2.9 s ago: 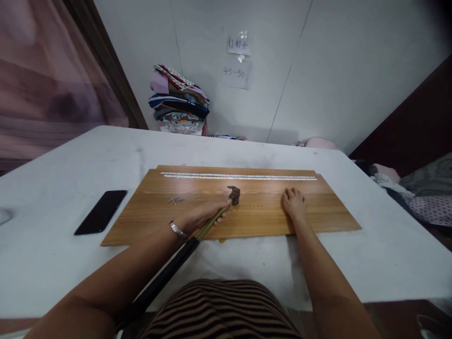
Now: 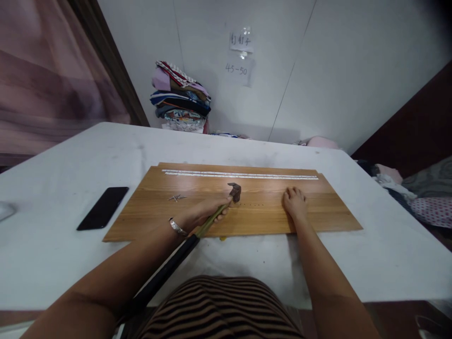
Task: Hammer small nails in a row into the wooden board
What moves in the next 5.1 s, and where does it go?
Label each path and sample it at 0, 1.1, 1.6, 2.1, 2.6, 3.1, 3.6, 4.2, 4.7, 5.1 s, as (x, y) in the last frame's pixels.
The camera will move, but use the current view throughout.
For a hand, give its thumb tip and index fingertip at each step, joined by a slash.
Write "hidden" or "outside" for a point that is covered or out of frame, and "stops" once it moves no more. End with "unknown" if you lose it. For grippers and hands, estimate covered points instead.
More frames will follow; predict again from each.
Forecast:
claw hammer with yellow and black handle: (196, 236) (197, 237) (197, 237) (197, 236) (197, 237) (197, 236) (202, 209) (252, 209) (277, 236) (266, 247)
left hand: (234, 197)/(231, 207) (234, 198)/(231, 208) (233, 197)/(231, 208) (233, 198)/(230, 208) (232, 198)/(230, 208) (234, 198)/(231, 209) (225, 168)/(226, 175) (251, 168)/(256, 181) (222, 199)/(221, 196) (219, 203)/(220, 198)
right hand: (287, 193)/(286, 190) (287, 193)/(286, 190) (286, 193)/(286, 190) (287, 193)/(286, 190) (287, 193)/(286, 189) (287, 193)/(286, 189) (287, 190)/(284, 186) (247, 183)/(245, 193) (256, 211)/(251, 211) (247, 222)/(245, 216)

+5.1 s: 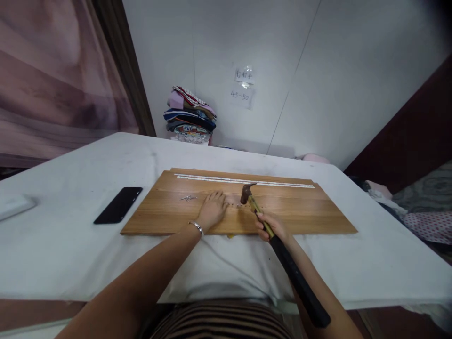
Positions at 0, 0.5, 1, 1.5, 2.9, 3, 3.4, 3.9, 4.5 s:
claw hammer with yellow and black handle: (273, 237) (268, 238) (267, 241) stops

